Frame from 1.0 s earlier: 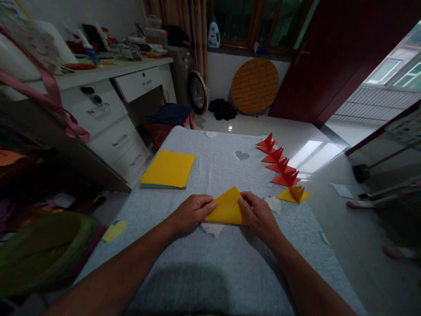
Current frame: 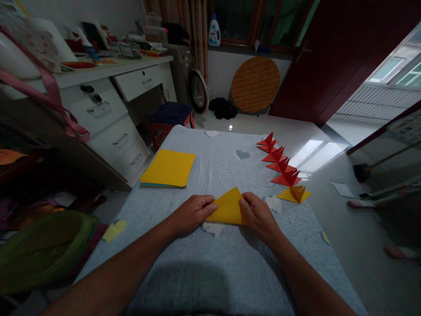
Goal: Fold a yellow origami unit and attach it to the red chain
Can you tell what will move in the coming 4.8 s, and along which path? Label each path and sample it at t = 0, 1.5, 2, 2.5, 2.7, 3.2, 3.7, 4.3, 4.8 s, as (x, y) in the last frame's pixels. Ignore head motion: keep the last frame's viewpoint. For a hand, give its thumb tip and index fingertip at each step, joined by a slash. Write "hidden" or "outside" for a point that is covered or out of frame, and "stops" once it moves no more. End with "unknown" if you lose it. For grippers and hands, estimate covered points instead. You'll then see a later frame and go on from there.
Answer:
yellow origami paper sheet: (229, 209) (226, 217) (224, 216) (224, 209) stops
left hand: (219, 206)/(214, 216) (222, 207)/(215, 220) (221, 205)/(215, 218) (218, 200)/(212, 214) (218, 200)/(212, 214) (217, 202)/(218, 205) (215, 204)/(212, 208) (212, 204)/(215, 190) (209, 208)/(216, 197)

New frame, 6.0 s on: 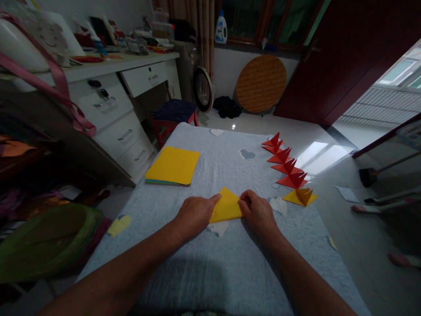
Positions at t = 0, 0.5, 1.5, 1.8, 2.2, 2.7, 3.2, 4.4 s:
left hand: (211, 208)/(220, 197) (211, 207)/(219, 196) (212, 206)/(220, 199) (210, 207)/(219, 198) (200, 218)/(215, 210) (178, 233)/(194, 227) (201, 235)/(212, 223) (190, 238)/(204, 228)
right hand: (242, 201)/(240, 202) (242, 201)/(240, 201) (230, 210)/(224, 209) (225, 216)/(222, 208) (219, 230)/(216, 210) (217, 234)/(215, 214) (212, 254)/(207, 219) (261, 239)/(256, 215)

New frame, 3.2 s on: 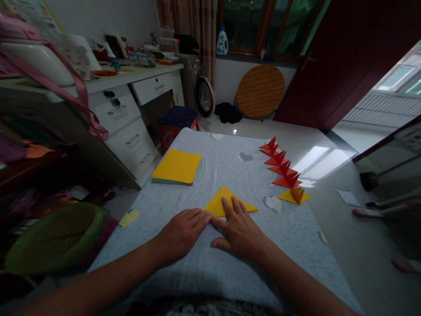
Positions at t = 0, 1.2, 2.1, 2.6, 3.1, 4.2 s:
left hand: (202, 229)/(212, 219) (192, 232)/(204, 223) (208, 235)/(213, 223) (194, 233)/(201, 226) (198, 227)/(200, 210) (204, 208)/(216, 204)
right hand: (211, 246)/(207, 215) (257, 235)/(253, 213) (213, 245)/(211, 222) (245, 233)/(242, 218) (257, 216)/(254, 210) (248, 207)/(241, 205)

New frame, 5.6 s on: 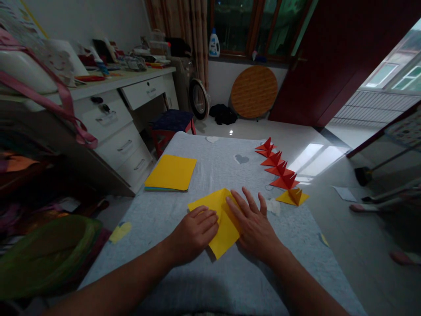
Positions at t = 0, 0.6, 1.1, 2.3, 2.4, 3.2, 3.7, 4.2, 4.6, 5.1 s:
left hand: (215, 228)/(220, 226) (210, 231)/(220, 227) (211, 219)/(214, 215) (204, 219)/(213, 209) stops
right hand: (235, 225)/(227, 202) (234, 233)/(218, 217) (234, 221)/(232, 227) (234, 216)/(227, 214) stops

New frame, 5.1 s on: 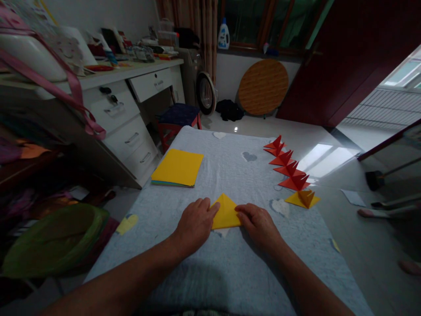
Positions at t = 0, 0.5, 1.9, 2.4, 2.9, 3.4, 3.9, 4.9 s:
left hand: (211, 215)/(218, 207) (215, 215)/(224, 208) (227, 230)/(227, 218) (230, 229)/(229, 206) (231, 230)/(229, 208) (232, 235)/(229, 211) (212, 259)/(219, 225) (196, 253)/(204, 232)
right hand: (240, 213)/(234, 211) (241, 212)/(234, 211) (241, 212)/(234, 210) (242, 213)/(234, 210) (246, 214)/(239, 215) (233, 225)/(225, 221) (232, 234)/(225, 228) (213, 260)/(212, 226)

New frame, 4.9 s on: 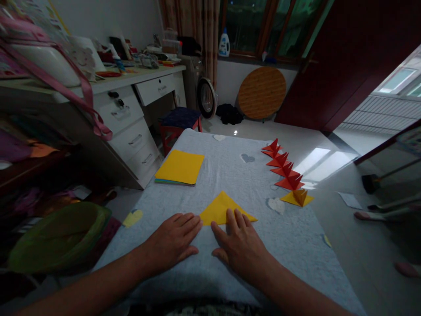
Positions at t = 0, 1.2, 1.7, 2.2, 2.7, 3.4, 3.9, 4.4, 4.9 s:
yellow origami paper sheet: (222, 210) (224, 212) (223, 211) (228, 203) stops
left hand: (196, 247)/(204, 227) (183, 238)/(190, 231) (212, 227)/(212, 204) (208, 215)/(214, 208) (211, 207)/(216, 204) (215, 222)/(222, 201) (208, 217)/(217, 204) (215, 228)/(220, 206) (210, 212)/(218, 213)
right hand: (212, 254)/(212, 222) (262, 238)/(260, 230) (240, 222)/(238, 197) (251, 209)/(248, 212) (245, 212)/(238, 200) (246, 216)/(237, 204) (246, 216)/(239, 207) (234, 215)/(229, 213) (235, 219)/(229, 207)

